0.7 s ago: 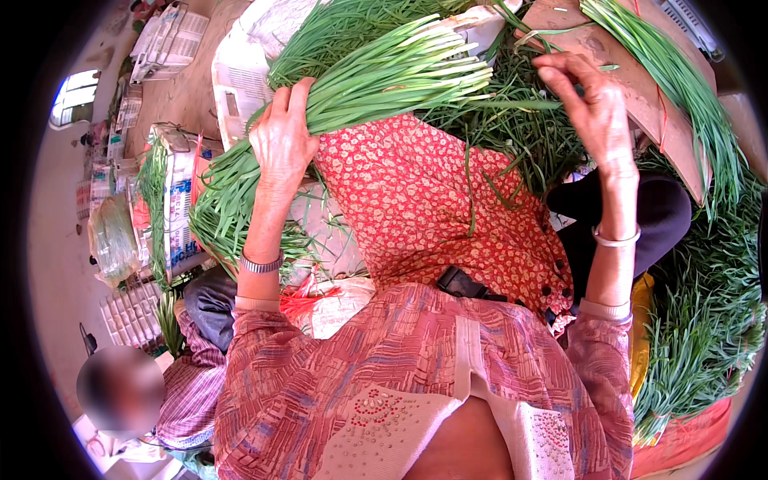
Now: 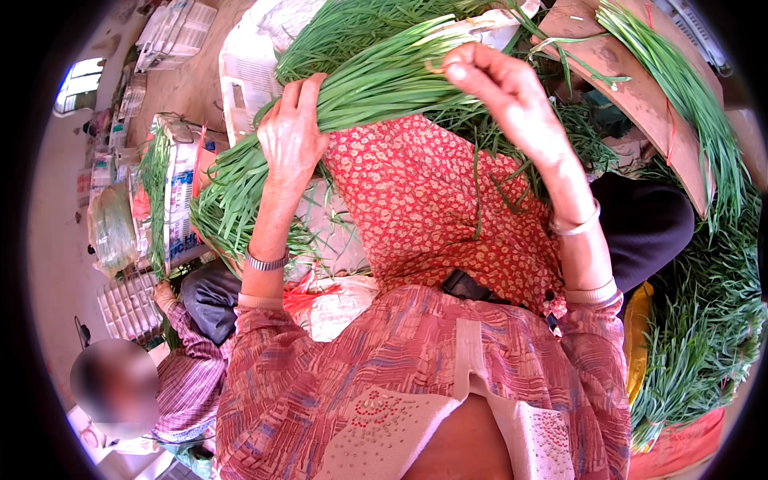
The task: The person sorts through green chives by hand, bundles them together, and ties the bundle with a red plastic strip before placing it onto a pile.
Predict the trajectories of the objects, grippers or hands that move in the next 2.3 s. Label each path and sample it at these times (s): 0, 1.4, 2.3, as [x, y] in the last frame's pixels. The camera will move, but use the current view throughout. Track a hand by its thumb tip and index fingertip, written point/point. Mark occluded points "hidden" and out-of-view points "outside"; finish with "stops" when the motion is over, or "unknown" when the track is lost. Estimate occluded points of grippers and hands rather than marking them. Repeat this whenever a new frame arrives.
bunch of green chives: [342, 96] [320, 92] [351, 107]
left hand: [315, 122]/[322, 76] [310, 156]/[312, 118] [343, 170]/[348, 123]
right hand: [446, 74]/[442, 77] [613, 75]/[620, 80] [582, 67]/[591, 58]

